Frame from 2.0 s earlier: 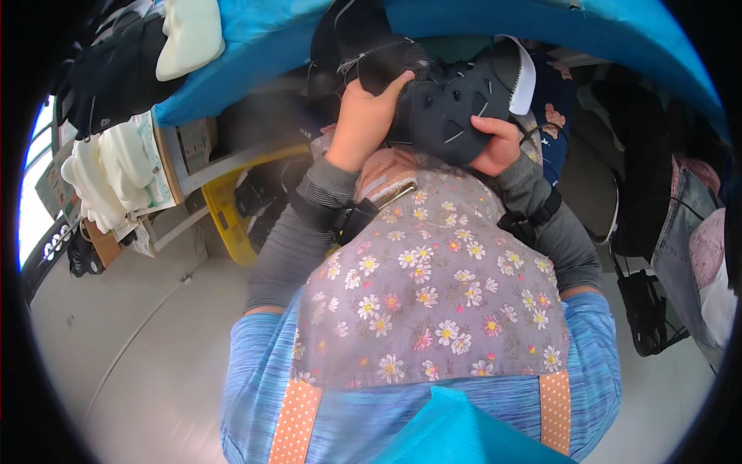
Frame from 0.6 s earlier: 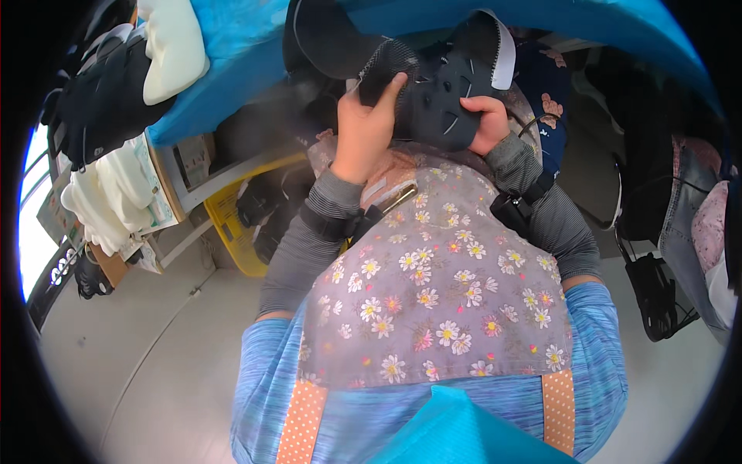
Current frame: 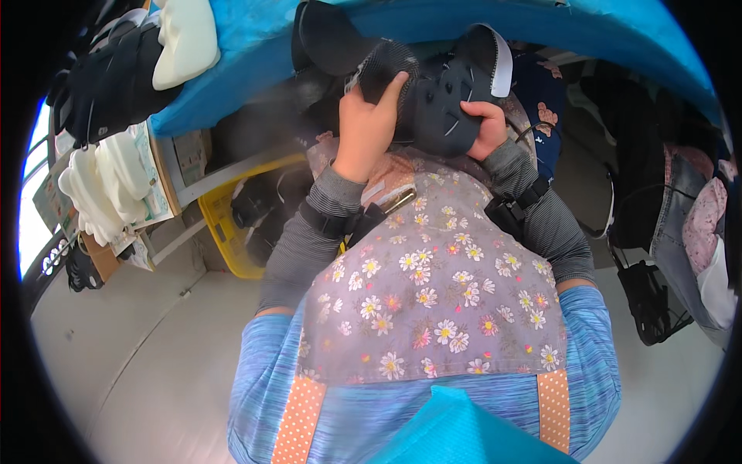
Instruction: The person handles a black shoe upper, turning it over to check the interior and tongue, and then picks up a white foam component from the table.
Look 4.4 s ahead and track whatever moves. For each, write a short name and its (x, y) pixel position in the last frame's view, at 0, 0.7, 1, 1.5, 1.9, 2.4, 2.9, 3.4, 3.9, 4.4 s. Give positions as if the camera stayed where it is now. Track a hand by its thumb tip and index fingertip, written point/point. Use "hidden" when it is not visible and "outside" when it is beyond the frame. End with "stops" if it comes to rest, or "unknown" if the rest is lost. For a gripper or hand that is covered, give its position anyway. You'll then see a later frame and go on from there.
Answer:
black shoe upper: (422, 93) (419, 82) (418, 82) (415, 81) (417, 80) (415, 82) (413, 80) (414, 82) (407, 112) (399, 119)
left hand: (404, 85)/(397, 74) (400, 86)/(397, 74) (402, 83)/(398, 71) (397, 89)/(400, 73) (389, 91)/(402, 71) (398, 89)/(393, 72) (394, 88)/(387, 71) (391, 90)/(391, 74) (336, 89)/(348, 79) (315, 124)/(342, 108)

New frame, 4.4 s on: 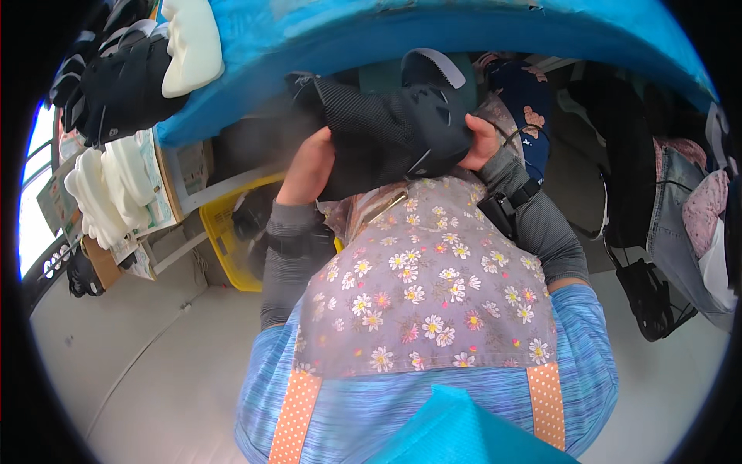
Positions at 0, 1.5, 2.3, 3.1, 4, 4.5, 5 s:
black shoe upper: (392, 130) (403, 119) (406, 115) (409, 116) (410, 115) (406, 112) (414, 116)
left hand: (314, 133)/(339, 120) (360, 62)/(378, 33) (381, 53)/(375, 47) (369, 48)/(363, 44) (358, 68)/(377, 29) (368, 42)/(368, 53) (379, 57)/(376, 36)
right hand: (468, 113)/(432, 111) (434, 145)/(411, 123) (435, 137)/(412, 122) (436, 133)/(415, 116) (437, 136)/(414, 121) (438, 132)/(415, 115) (441, 141)/(416, 119)

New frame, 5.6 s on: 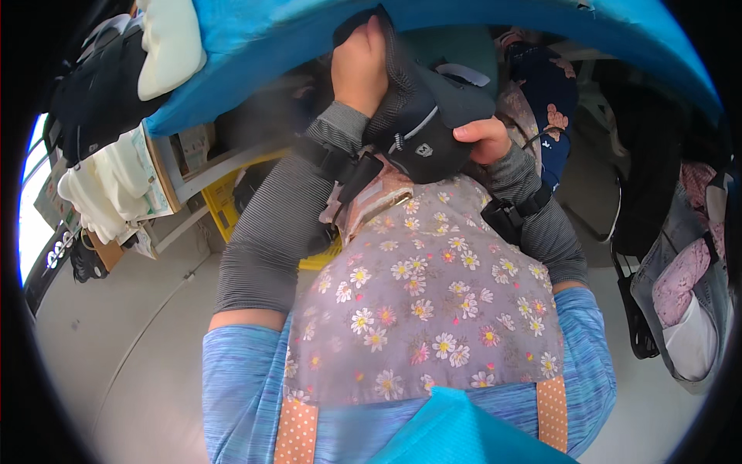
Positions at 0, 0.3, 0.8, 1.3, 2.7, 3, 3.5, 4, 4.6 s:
black shoe upper: (422, 109) (421, 110) (409, 108) (390, 102) (426, 105) (422, 110) (429, 109) (433, 110) (426, 110)
left hand: (375, 44)/(370, 25) (367, 45)/(371, 15) (371, 7)/(360, 21) (310, 68)/(336, 108) (390, 36)/(379, 54) (389, 43)/(374, 62) (410, 40)/(398, 55) (403, 43)/(390, 59) (394, 40)/(382, 57)
right hand: (459, 128)/(432, 103) (457, 129)/(430, 103) (439, 153)/(426, 123) (439, 151)/(425, 124) (452, 149)/(430, 124) (459, 145)/(436, 125) (457, 145)/(436, 135) (466, 145)/(439, 131) (464, 143)/(441, 125)

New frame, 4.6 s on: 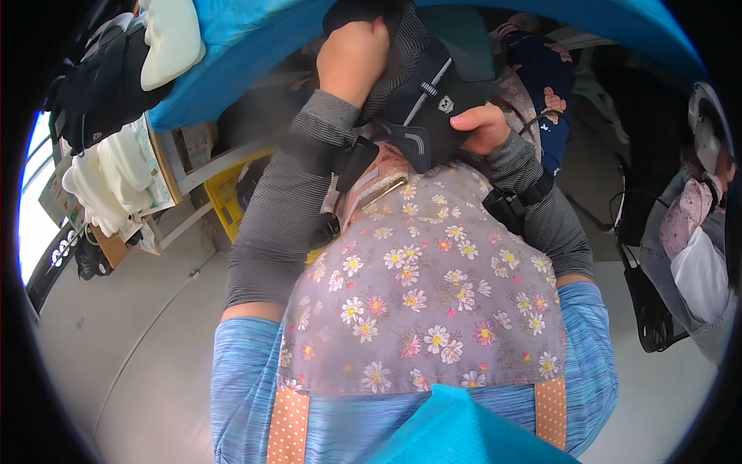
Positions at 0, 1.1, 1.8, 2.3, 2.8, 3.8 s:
black shoe upper: (417, 88) (412, 85) (414, 81) (410, 78) (402, 84) (391, 81)
left hand: (383, 22)/(373, 39) (378, 25)/(373, 38) (379, 20)/(379, 42) (344, 33)/(361, 54) (324, 48)/(345, 64) (312, 88)/(315, 76)
right hand: (456, 119)/(432, 102) (452, 120)/(426, 97) (451, 97)/(424, 81) (426, 140)/(416, 97) (454, 130)/(434, 98) (447, 135)/(429, 99)

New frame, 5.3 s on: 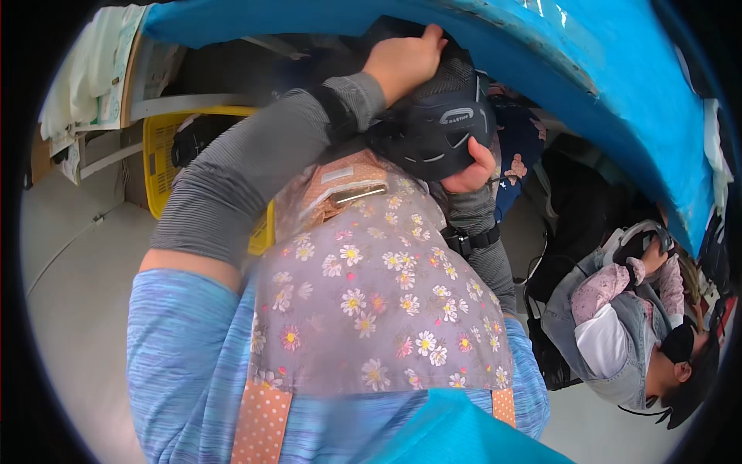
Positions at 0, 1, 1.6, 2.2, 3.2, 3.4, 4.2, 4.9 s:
left hand: (445, 45)/(434, 35) (438, 48)/(428, 43) (433, 40)/(420, 33) (443, 36)/(432, 32) (432, 35)/(422, 32) (423, 36)/(414, 31) (417, 38)/(411, 30) (426, 38)/(418, 29)

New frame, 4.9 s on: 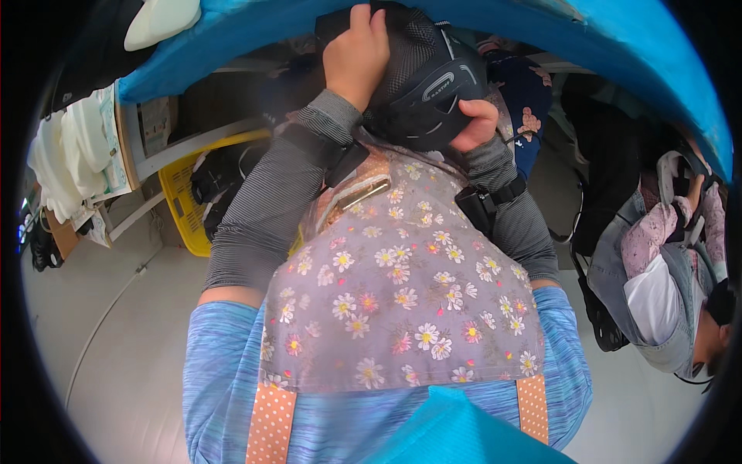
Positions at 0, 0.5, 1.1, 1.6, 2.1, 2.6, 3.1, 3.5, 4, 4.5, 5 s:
black shoe upper: (420, 81) (417, 79) (476, 83) (642, 200) (545, 143) (514, 157) (507, 176) (515, 163) (520, 150) (543, 151) (543, 156)
left hand: (379, 15)/(370, 9) (377, 18)/(365, 11) outside unknown
right hand: (470, 103)/(438, 77) (462, 94)/(430, 74) (604, 189)/(545, 88) (622, 218)/(619, 123) (547, 162)/(548, 100) (513, 172)/(519, 120) (500, 181)/(502, 137) (491, 184)/(489, 145) (477, 184)/(473, 159) (488, 168)/(491, 138) (485, 176)/(485, 146)

